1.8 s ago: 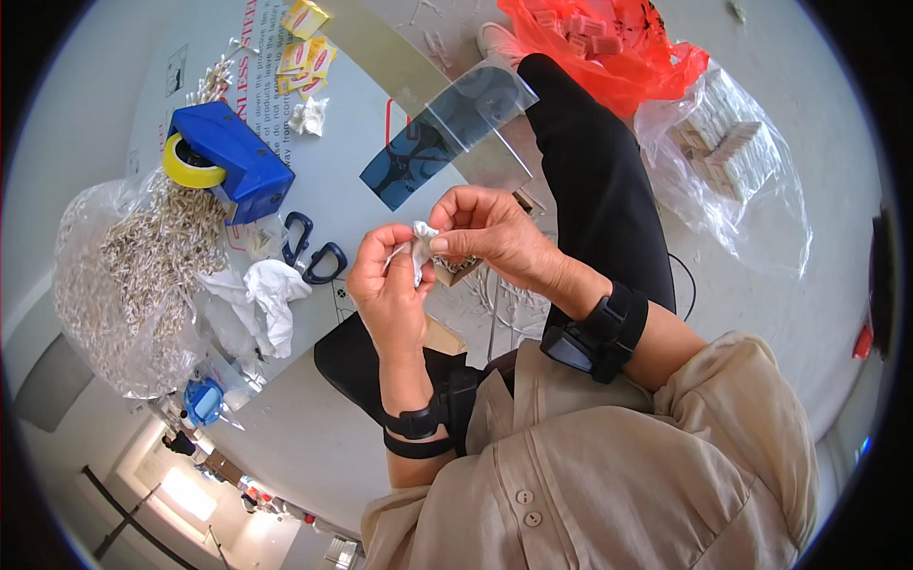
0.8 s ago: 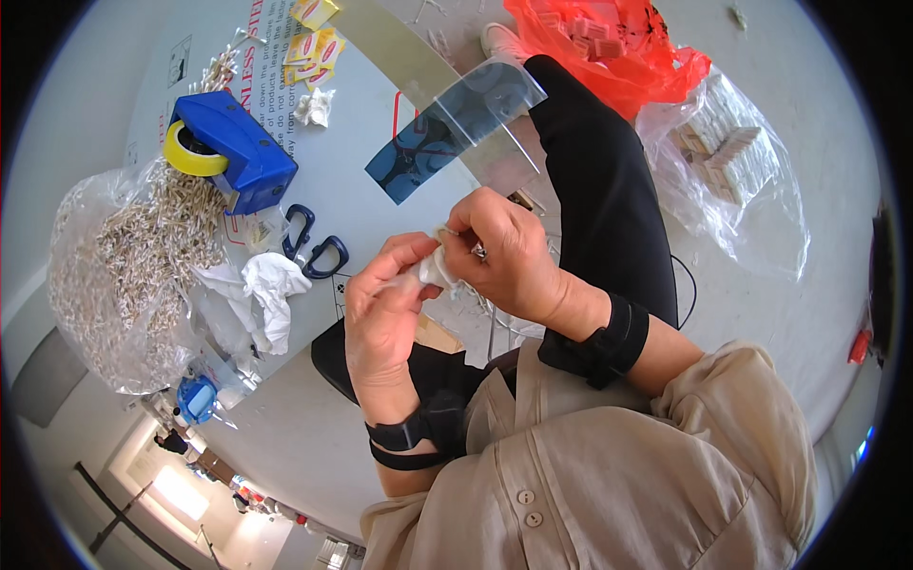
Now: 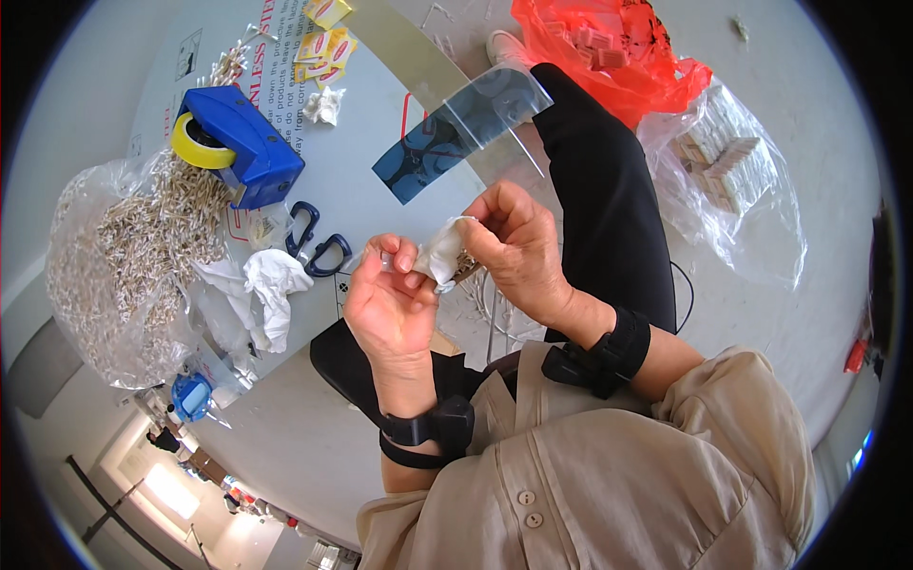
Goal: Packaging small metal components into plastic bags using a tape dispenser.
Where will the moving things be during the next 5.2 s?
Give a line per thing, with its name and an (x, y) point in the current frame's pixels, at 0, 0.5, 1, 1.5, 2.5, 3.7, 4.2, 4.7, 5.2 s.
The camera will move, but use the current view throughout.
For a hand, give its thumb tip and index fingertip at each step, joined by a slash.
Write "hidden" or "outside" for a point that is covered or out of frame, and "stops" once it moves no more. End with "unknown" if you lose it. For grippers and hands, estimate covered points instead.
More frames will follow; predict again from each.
small crumpled white wipe: (441, 254) (445, 244) (414, 229) (410, 182) (415, 177) (425, 184) (403, 160) (426, 184) (419, 174)
left hand: (358, 251)/(389, 245) (443, 262)/(435, 250) (419, 230)/(407, 218) (412, 183)/(407, 173) (416, 176)/(407, 173) (419, 177)/(409, 177) (408, 169)/(400, 167) (426, 177)/(415, 179) (417, 172)/(408, 172)
right hand: (460, 223)/(473, 224) (463, 215)/(473, 221) (443, 243)/(453, 248) (472, 203)/(453, 161) (466, 228)/(449, 184) (475, 228)/(451, 185) (472, 231)/(454, 190) (477, 237)/(455, 194) (479, 239)/(456, 195)

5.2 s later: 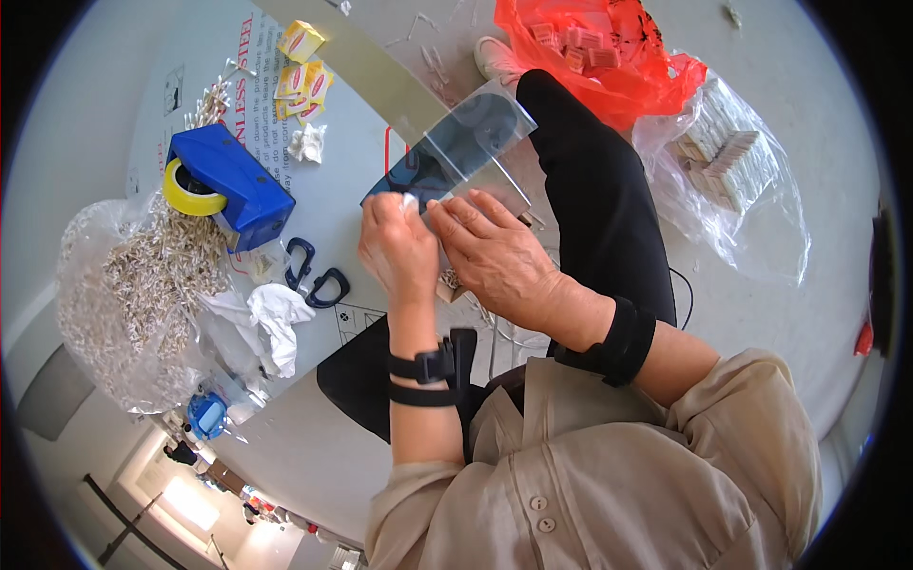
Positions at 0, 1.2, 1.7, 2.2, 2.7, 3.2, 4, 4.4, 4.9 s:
small crumpled white wipe: (408, 204) (393, 191) (411, 205) (408, 196) (409, 217) (392, 209) (417, 215) (408, 198) (413, 213)

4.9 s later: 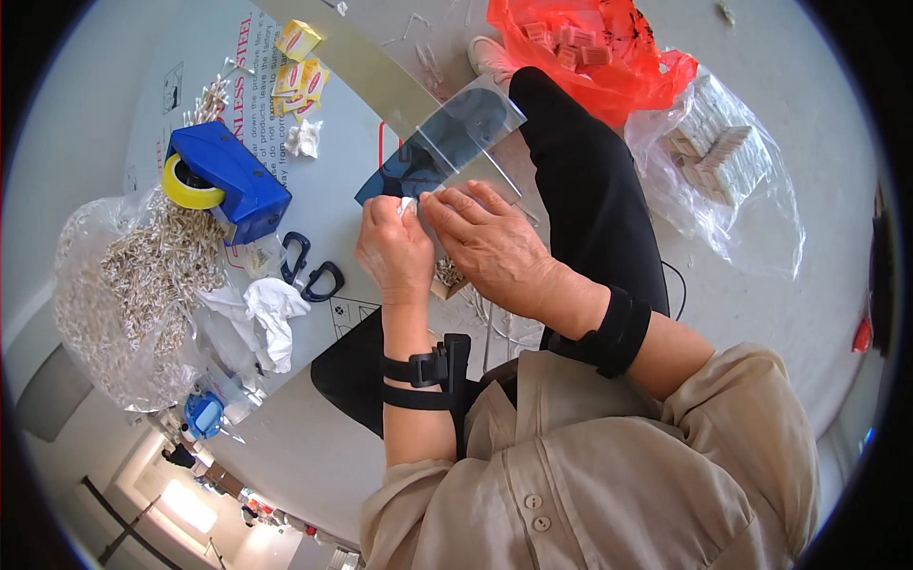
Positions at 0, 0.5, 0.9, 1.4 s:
small crumpled white wipe: (407, 207) (396, 191) (409, 204) (366, 185)
left hand: (403, 202)/(394, 200) (396, 194)/(386, 192) (407, 198)/(397, 199) (373, 191)/(364, 182)

